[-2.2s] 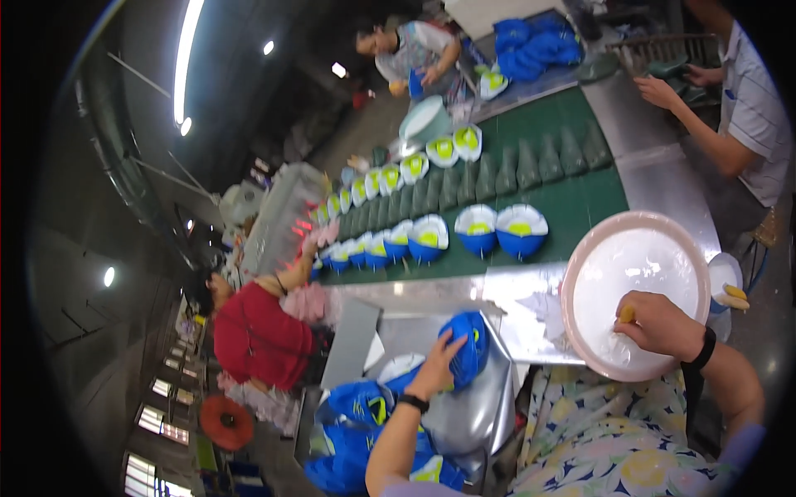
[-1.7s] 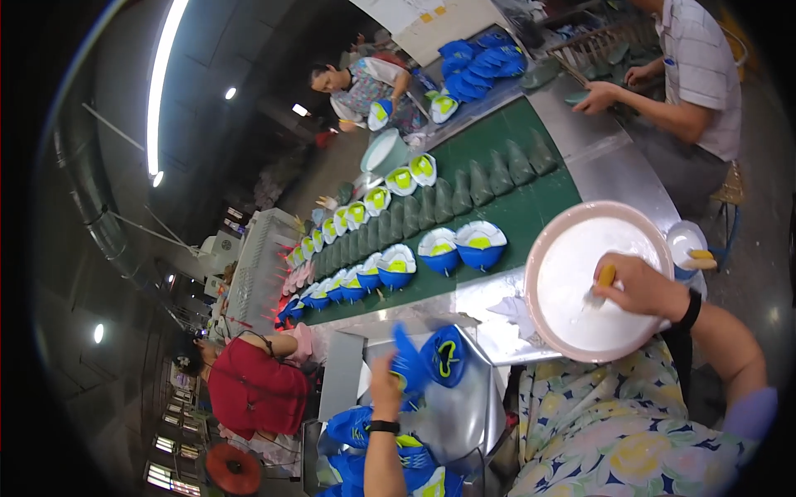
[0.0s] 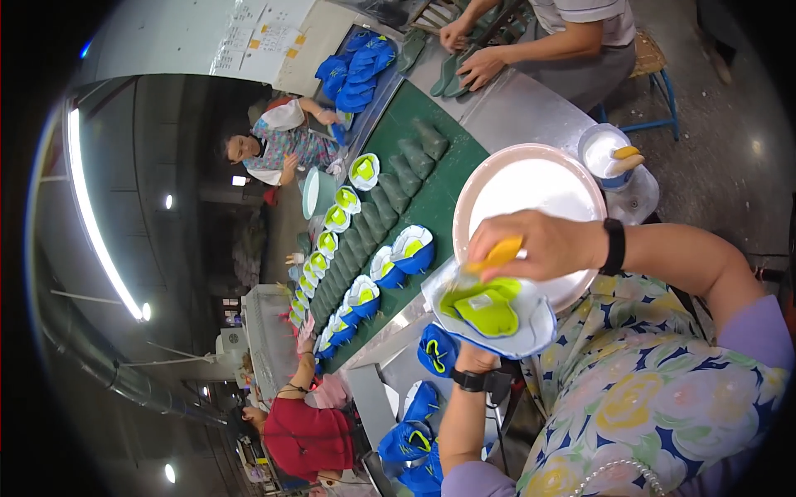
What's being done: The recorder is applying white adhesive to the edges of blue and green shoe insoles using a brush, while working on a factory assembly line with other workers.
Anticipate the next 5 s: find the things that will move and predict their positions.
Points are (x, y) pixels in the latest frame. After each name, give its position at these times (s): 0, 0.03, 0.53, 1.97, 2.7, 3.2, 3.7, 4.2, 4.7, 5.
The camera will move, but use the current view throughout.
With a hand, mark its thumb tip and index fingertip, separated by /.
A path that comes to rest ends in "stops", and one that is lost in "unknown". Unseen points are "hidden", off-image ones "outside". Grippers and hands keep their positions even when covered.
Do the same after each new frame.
yellow-handled glue brush: (488, 262) (482, 273) (507, 245) (540, 241) (533, 238) (457, 229) (506, 233) (501, 250) (497, 274) (473, 286)
blue shoe upper with green lining: (490, 311) (497, 316) (484, 312) (409, 241) stops
blue shoe upper with green lining: (437, 349) (437, 349) (437, 349) (437, 349) (447, 353) (469, 306) (446, 291) (440, 295) hidden hidden
left hand: (460, 305)/(485, 288) (460, 305)/(485, 288) (450, 317)/(464, 296) (428, 251)/(419, 246) (438, 347)/(426, 338) (431, 289)/(443, 269) (424, 305)/(418, 280) (424, 309)/(417, 293) unknown
right hand: (489, 281)/(483, 263) (485, 288)/(479, 269) (504, 257)/(511, 244) (543, 244)/(544, 230) (536, 246)/(536, 233) (459, 246)/(461, 228) (493, 236)/(509, 222) (493, 257)/(501, 238) (499, 295)/(486, 277) (477, 307)/(472, 289)

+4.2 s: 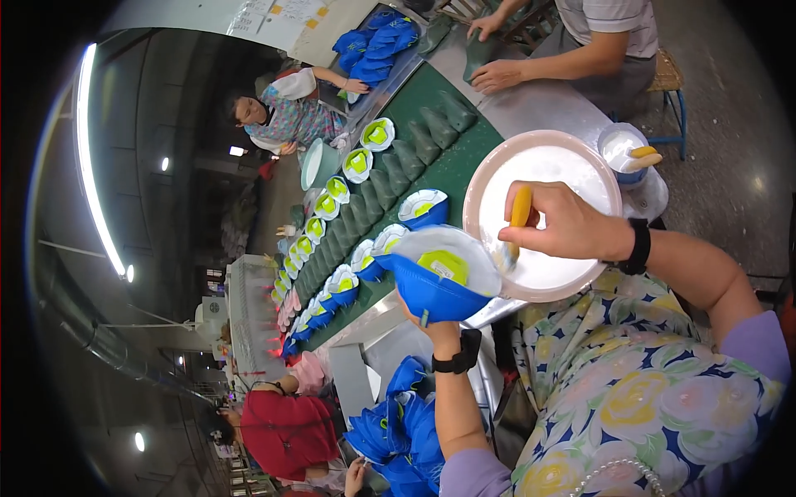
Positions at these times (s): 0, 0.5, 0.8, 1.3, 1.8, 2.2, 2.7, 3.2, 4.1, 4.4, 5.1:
yellow-handled glue brush: (515, 227) (513, 247) (485, 259) (510, 217) (527, 193) (584, 197) (580, 215) (541, 256) (525, 207) (496, 205) (513, 253)
blue shoe upper with green lining: (440, 273) hidden hidden hidden (429, 261) (439, 190) (432, 200) stops
blue shoe upper with green lining: hidden hidden hidden hidden hidden hidden (402, 360) (396, 364) (433, 320) (454, 293) (446, 277)
right hand: (507, 232)/(515, 216) (512, 270)/(501, 249) (487, 281)/(484, 261) (517, 234)/(513, 222) (528, 206)/(527, 187) (585, 206)/(587, 195) (578, 219)/(577, 209) (542, 281)/(544, 261) (525, 220)/(527, 205) (489, 217)/(500, 201) (502, 254)/(515, 250)

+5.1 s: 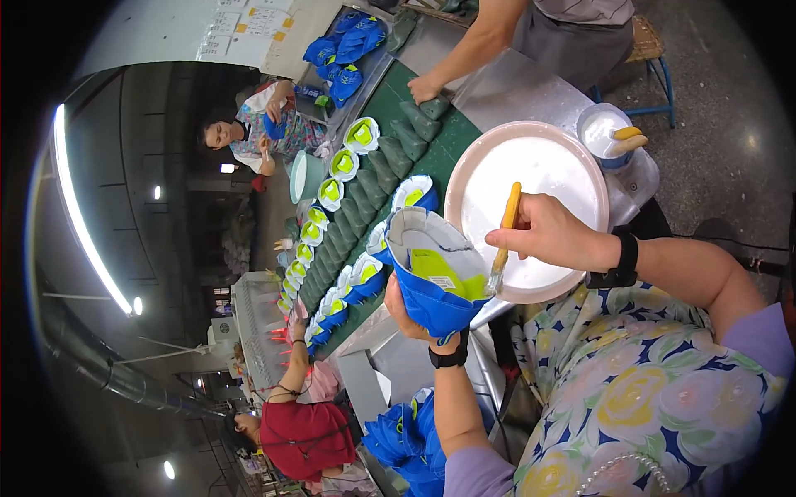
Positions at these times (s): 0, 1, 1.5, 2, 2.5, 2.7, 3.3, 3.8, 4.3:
yellow-handled glue brush: (504, 239) (526, 223) (524, 218) (552, 169) (568, 220) (572, 220) (703, 146) (583, 207) (589, 228)
blue shoe upper with green lining: (437, 271) (487, 290) (491, 292) (411, 257) (428, 184) (424, 195) stops
left hand: (432, 286)/(393, 278) (443, 302)/(464, 276) (426, 296)/(447, 264) (394, 277)/(394, 258) (432, 200)/(418, 192) (432, 222)/(424, 215) (385, 325)/(386, 315) (401, 364)/(395, 354) (413, 384)/(408, 383)
right hand: (492, 241)/(507, 235) (523, 236)/(528, 224) (529, 236)/(529, 219) (545, 173)/(550, 167) (562, 224)/(563, 218) (565, 208)/(560, 200) (716, 134)/(707, 123) (579, 199)/(562, 179) (582, 206)/(570, 192)

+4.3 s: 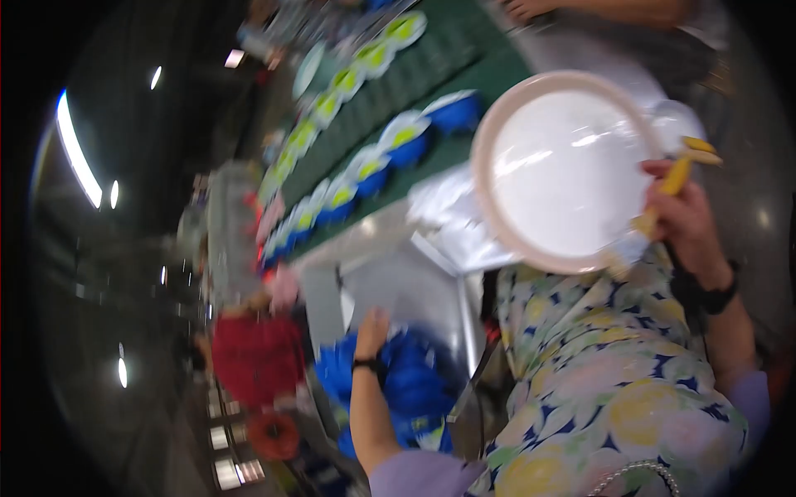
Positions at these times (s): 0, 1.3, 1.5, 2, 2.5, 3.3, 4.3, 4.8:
yellow-handled glue brush: (650, 215) (588, 199) (595, 201) (575, 164) (542, 214) (566, 114) (536, 190) (569, 161)
stack of blue shoe uppers: (414, 369) (403, 359) (400, 306) (391, 290) stops
blue shoe upper with green lining: hidden hidden hidden (404, 254) (291, 295) (470, 180) (516, 253) (507, 248)
left hand: (386, 313)/(380, 310) (427, 385)/(370, 367) (425, 313)/(370, 306) (439, 286)/(436, 266) (287, 306)/(273, 289) (445, 179)/(436, 150) (469, 217)/(506, 206) (442, 234)/(466, 202)
right hand: (656, 191)/(641, 170) (582, 170)/(567, 155) (593, 176)/(579, 156) (571, 162)/(574, 159) (542, 231)/(542, 212) (556, 112)/(575, 110) (537, 213)/(535, 179) (562, 176)/(570, 161)

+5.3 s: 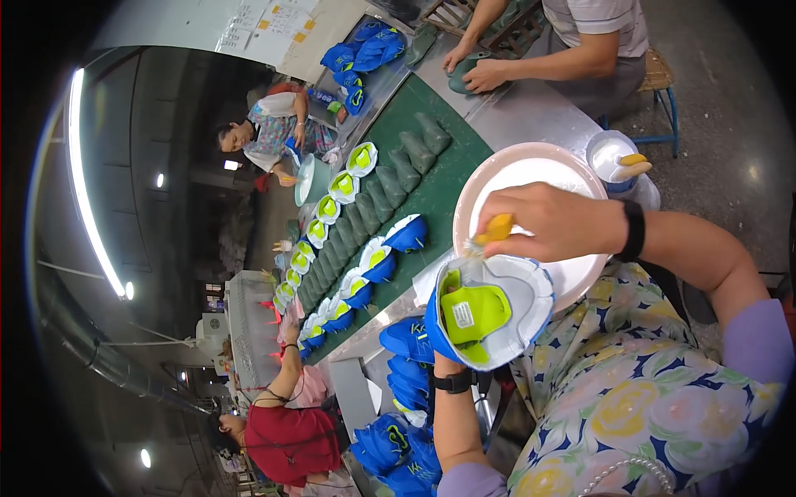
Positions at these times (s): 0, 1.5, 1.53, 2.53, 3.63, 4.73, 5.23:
yellow-handled glue brush: (488, 236) (519, 271) (521, 280) (518, 184) (522, 231) (518, 228) (537, 197)
blue shoe upper with green lining: (489, 309) (408, 222) stops
blue shoe upper with green lining: (407, 338) (422, 342) (420, 344) (461, 260) (509, 301) (489, 295) (409, 251)
left hand: (441, 297)/(454, 277) (447, 329)/(429, 316) (447, 331)/(430, 318) (446, 271)/(421, 248) (473, 283)/(495, 263) (439, 287)/(466, 267) (404, 264)/(405, 251)
right hand: (494, 254)/(494, 231) (522, 279)/(520, 265) (525, 282)/(523, 269) (508, 191)/(517, 176) (523, 256)/(511, 241) (526, 253)/(521, 239) (533, 196)/(539, 188)

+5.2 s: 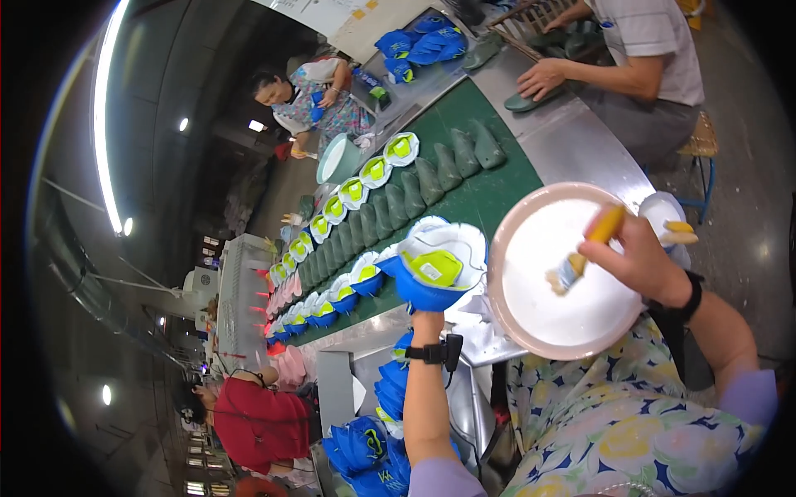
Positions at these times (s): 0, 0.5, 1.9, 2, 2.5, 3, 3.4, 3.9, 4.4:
yellow-handled glue brush: (586, 248) (622, 276) (553, 318) (560, 303) (562, 222) (573, 235) (569, 246) (571, 254) (538, 285)
blue shoe upper with green lining: (434, 266) (468, 218) (452, 226) stops
blue shoe upper with green lining: (404, 347) (404, 347) (455, 350) (454, 346) (463, 321) (477, 277) (470, 280) (472, 284) (513, 334)
left hand: (421, 275)/(424, 261) (460, 245)/(448, 239) (459, 377)/(468, 355) (451, 373)/(461, 354) (442, 321)/(434, 295) (470, 298)/(448, 272) (455, 293)/(438, 272) (442, 287)/(435, 269) (496, 315)/(511, 295)
right hand: (584, 248)/(589, 240) (623, 273)/(626, 264) (552, 325)/(553, 312) (561, 318)/(561, 304) (561, 231)/(565, 218) (564, 240)/(579, 230) (561, 244)/(570, 240) (565, 260)/(573, 250) (536, 305)/(538, 285)

